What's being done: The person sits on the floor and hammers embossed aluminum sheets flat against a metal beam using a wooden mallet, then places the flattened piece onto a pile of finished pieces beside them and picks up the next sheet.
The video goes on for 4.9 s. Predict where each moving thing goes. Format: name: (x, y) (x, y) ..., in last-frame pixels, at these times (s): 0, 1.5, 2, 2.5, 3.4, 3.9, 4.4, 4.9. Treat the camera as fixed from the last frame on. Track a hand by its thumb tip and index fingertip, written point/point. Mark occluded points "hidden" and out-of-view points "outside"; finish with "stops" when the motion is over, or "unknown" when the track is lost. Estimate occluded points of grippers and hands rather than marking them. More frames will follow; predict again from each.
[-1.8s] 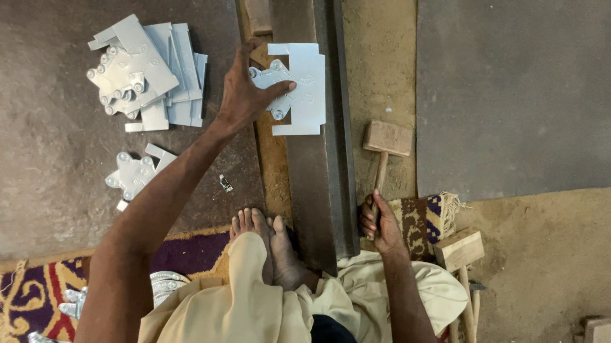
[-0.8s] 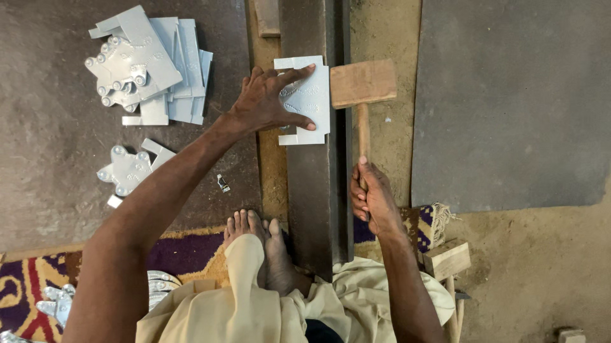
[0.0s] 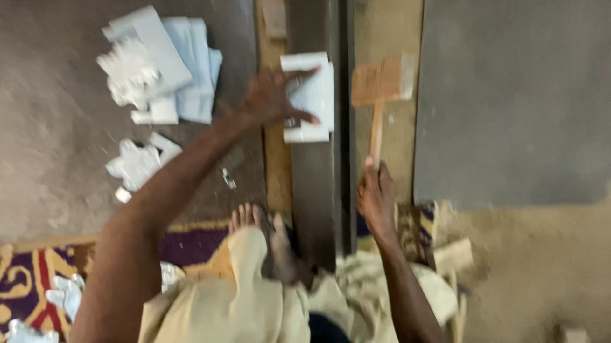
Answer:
wooden mallet: (380, 95) (407, 69) (445, 114) (514, 103) (382, 106) (491, 68) (382, 86) (574, 244)
right hand: (369, 162)/(364, 178) (395, 141)/(381, 162) (410, 188)/(390, 199) (429, 168)/(401, 176) (372, 173)/(365, 189) (437, 179)/(410, 188) (371, 167)/(363, 169) (513, 263)/(469, 234)

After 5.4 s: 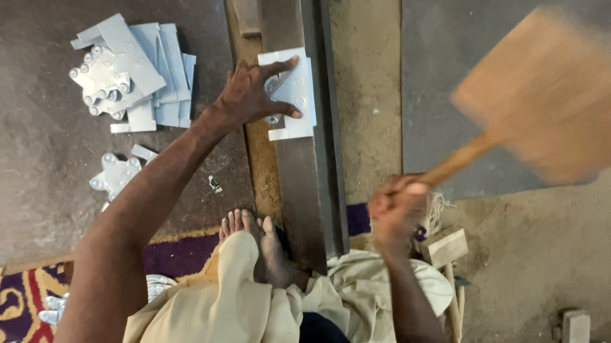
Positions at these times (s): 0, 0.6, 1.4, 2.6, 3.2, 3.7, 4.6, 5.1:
wooden mallet: (525, 116) (366, 75) (460, 87) (367, 113) (480, 96) (363, 126) (461, 77) (350, 85)
left hand: (295, 122)/(291, 61) (299, 121)/(296, 61) (301, 116)/(295, 57) (296, 116)/(296, 89) (296, 112)/(288, 70) unknown
right hand: (406, 181)/(384, 190) (353, 156)/(346, 160) (445, 184)/(414, 193) (364, 177)/(353, 189) (424, 170)/(399, 186) (350, 193)/(345, 208) (401, 145)/(379, 145) (380, 138)/(361, 161)

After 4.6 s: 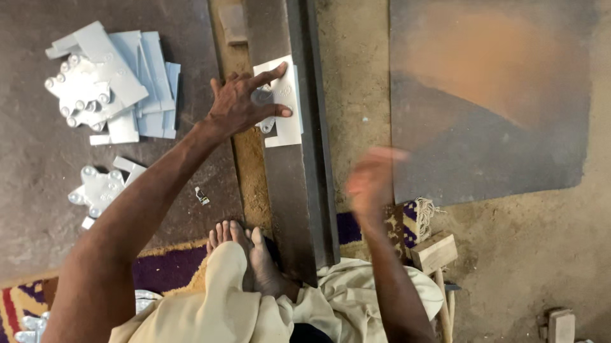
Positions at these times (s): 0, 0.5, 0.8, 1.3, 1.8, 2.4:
wooden mallet: (473, 76) (348, 85) (555, 139) (360, 121) (351, 122) (362, 156)
embossed aluminum sheet: (281, 102) (280, 101) (281, 101) (278, 100) (274, 101) (100, 67)
left hand: (290, 120)/(283, 68) (293, 121)/(286, 66) (293, 119)/(286, 65) (292, 122)/(287, 66) (285, 119)/(278, 56) (114, 121)/(103, 79)
right hand: (405, 152)/(379, 152) (382, 144)/(360, 169) (423, 174)/(393, 194) (405, 184)/(376, 197) (347, 179)/(344, 204) (346, 205)/(349, 218)

